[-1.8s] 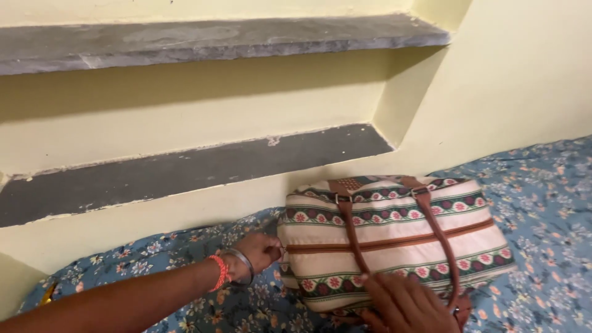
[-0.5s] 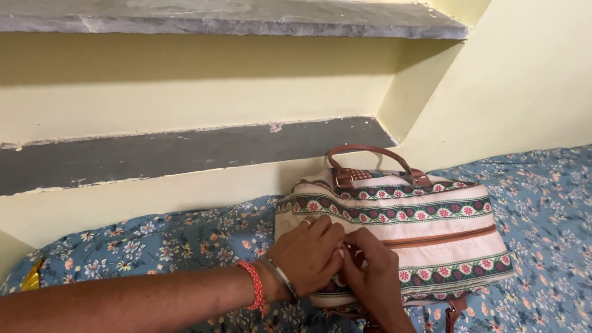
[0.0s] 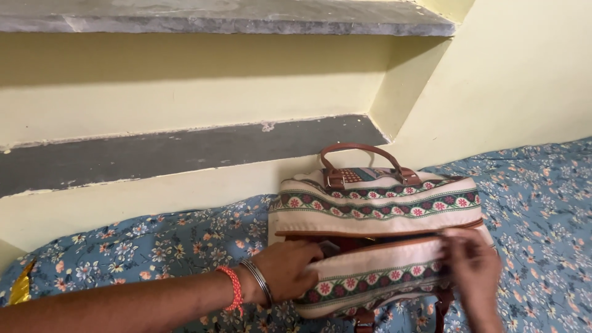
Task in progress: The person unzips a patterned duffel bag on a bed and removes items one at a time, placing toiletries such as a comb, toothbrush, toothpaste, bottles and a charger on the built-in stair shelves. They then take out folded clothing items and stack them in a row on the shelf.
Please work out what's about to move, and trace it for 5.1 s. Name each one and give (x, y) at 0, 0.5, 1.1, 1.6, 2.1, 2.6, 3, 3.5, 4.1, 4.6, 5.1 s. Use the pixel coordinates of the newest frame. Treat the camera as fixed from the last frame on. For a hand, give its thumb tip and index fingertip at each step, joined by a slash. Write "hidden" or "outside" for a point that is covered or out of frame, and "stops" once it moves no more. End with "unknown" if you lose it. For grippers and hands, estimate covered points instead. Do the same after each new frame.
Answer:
patterned duffel bag: (381, 242) (389, 236) (381, 235) (379, 241) (391, 262) (408, 259) (404, 250) (499, 177) stops
blue pump bottle: hidden (374, 288) (374, 288) (374, 288) (374, 288) (398, 266) (403, 279) (479, 229) outside outside outside
left hand: (314, 276)/(317, 260) (326, 318)/(346, 311) (323, 311)/(336, 305) (336, 322)/(333, 312) (347, 321)/(362, 296) (377, 272)/(394, 257) (364, 277)/(371, 255) (466, 188)/(457, 183) (521, 25)/outside outside outside
right hand: (451, 237)/(447, 235) (482, 219)/(476, 218) (451, 231)/(449, 231) (436, 232)/(430, 225) (396, 299)/(373, 265) (394, 289)/(381, 266) (403, 301)/(390, 270) (488, 225)/(502, 199) outside outside outside

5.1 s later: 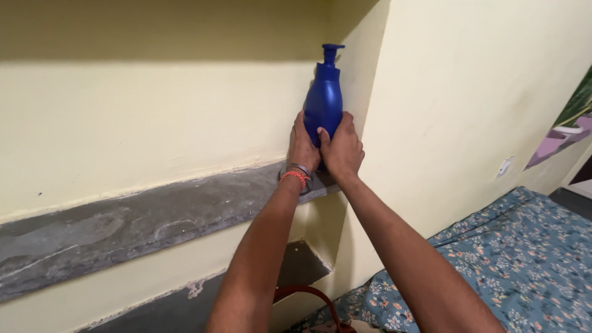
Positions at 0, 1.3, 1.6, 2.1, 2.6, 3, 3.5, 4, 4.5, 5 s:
patterned duffel bag: (338, 326) (338, 326) (338, 326) outside outside outside outside stops
blue pump bottle: (324, 105) (318, 124) stops
orange Pond's tube: hidden hidden hidden hidden hidden hidden (419, 293) (315, 136) (337, 146) (340, 149)
left hand: (323, 129)/(300, 108) (341, 240)/(343, 198) outside outside outside outside outside outside outside outside
right hand: (320, 131)/(344, 114) (345, 221)/(357, 192) outside outside outside outside (420, 312)/(420, 297) (319, 145)/(326, 139) (340, 153)/(347, 149) (342, 155)/(348, 149)

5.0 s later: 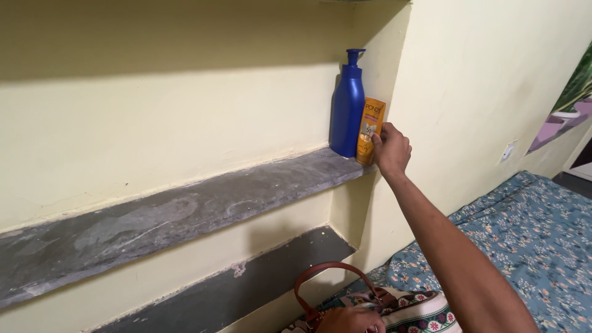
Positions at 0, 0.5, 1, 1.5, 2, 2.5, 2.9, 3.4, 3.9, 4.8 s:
patterned duffel bag: (393, 314) (393, 314) (393, 314) outside outside stops
white tube with peach cap: hidden hidden hidden hidden outside (405, 229) (353, 135) (359, 134) stops
left hand: outside/(378, 332) outside outside outside outside (327, 248)/(326, 215) (304, 213)/(312, 187) (299, 216)/(309, 191) (302, 220)/(310, 193) (305, 223)/(309, 210)
right hand: (373, 135)/(378, 130) (372, 143)/(387, 134) (399, 247)/(401, 243) outside outside (420, 252)/(434, 241) (361, 157)/(355, 152) (365, 150)/(360, 146) (367, 154)/(363, 151) (395, 289)/(387, 288)

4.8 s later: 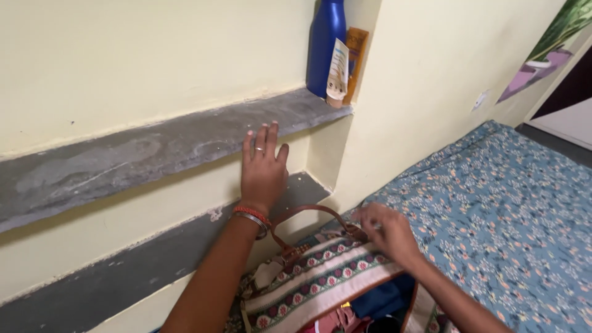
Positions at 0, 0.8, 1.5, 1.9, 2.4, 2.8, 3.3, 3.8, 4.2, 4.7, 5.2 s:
patterned duffel bag: (338, 287) (338, 287) outside (352, 331) (339, 272) (325, 243) (325, 243) (325, 243) (325, 243) (340, 313) (341, 318)
red comb: hidden hidden (353, 319) (379, 300) (300, 63) (255, 74) (253, 94) (252, 90) (262, 97) stops
left hand: (279, 160)/(283, 147) (291, 173)/(288, 157) (311, 266)/(318, 244) (310, 243)/(318, 223) (297, 244)/(301, 235) (305, 180)/(304, 172) (287, 167)/(287, 159) (303, 184)/(303, 174) (335, 221)/(335, 214) outside outside
right hand: (365, 219)/(358, 219) outside/(349, 332) outside/(364, 326) (409, 302)/(396, 294) (330, 79)/(325, 64) (276, 75)/(270, 67) (268, 91)/(271, 87) (269, 87)/(272, 86) (298, 137)/(295, 130) (361, 311)/(356, 313) outside

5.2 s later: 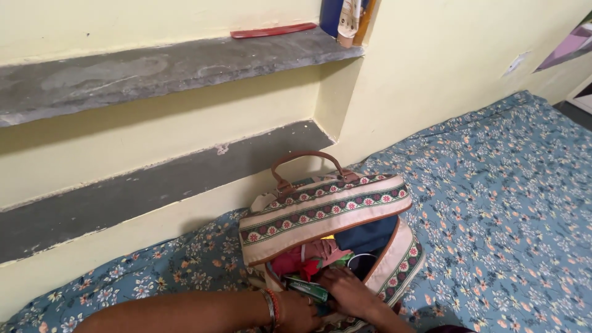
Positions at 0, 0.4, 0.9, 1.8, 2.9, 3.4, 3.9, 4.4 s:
patterned duffel bag: (329, 248) (328, 247) (319, 175) stops
green soap packet: (307, 288) (307, 283) (340, 279) (355, 157) (298, 40) (315, 32) (311, 30) (299, 29)
left hand: (302, 331)/(314, 322) (306, 328)/(314, 321) (316, 294)/(340, 259) (354, 174)/(351, 130) (265, 79)/(268, 52) stops
right hand: (330, 304)/(319, 283) (320, 298)/(318, 279) (349, 271)/(344, 264) (364, 179)/(370, 138) (310, 54)/(301, 20) (287, 63)/(289, 40) (288, 42)/(292, 23) (300, 37)/(302, 21)

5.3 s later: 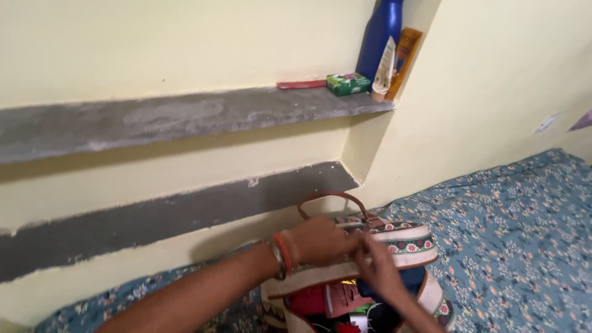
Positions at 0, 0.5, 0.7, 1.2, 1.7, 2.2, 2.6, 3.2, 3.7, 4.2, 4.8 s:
patterned duffel bag: (356, 277) (359, 294) (358, 298) (352, 290) (353, 234) (353, 234) (353, 234) (353, 234) (353, 234) (353, 234) (357, 300)
green and purple toothbrush: hidden hidden hidden hidden (359, 303) (375, 185) (332, 104) (337, 97) (346, 92) (339, 101) (339, 101)
left hand: (348, 253)/(348, 243) outside outside outside (315, 325)/(311, 321) (349, 192)/(344, 191) (318, 109)/(315, 111) (322, 101)/(315, 102) (334, 104)/(332, 92) (351, 288)/(351, 284) outside
right hand: (357, 250)/(353, 241) outside/(288, 326) outside/(285, 325) (276, 331)/(269, 320) (388, 301)/(387, 290) (408, 181)/(408, 173) (348, 170)/(358, 152) (345, 201)/(348, 195) (363, 238)/(362, 231) (362, 328)/(354, 314) outside/(351, 317)

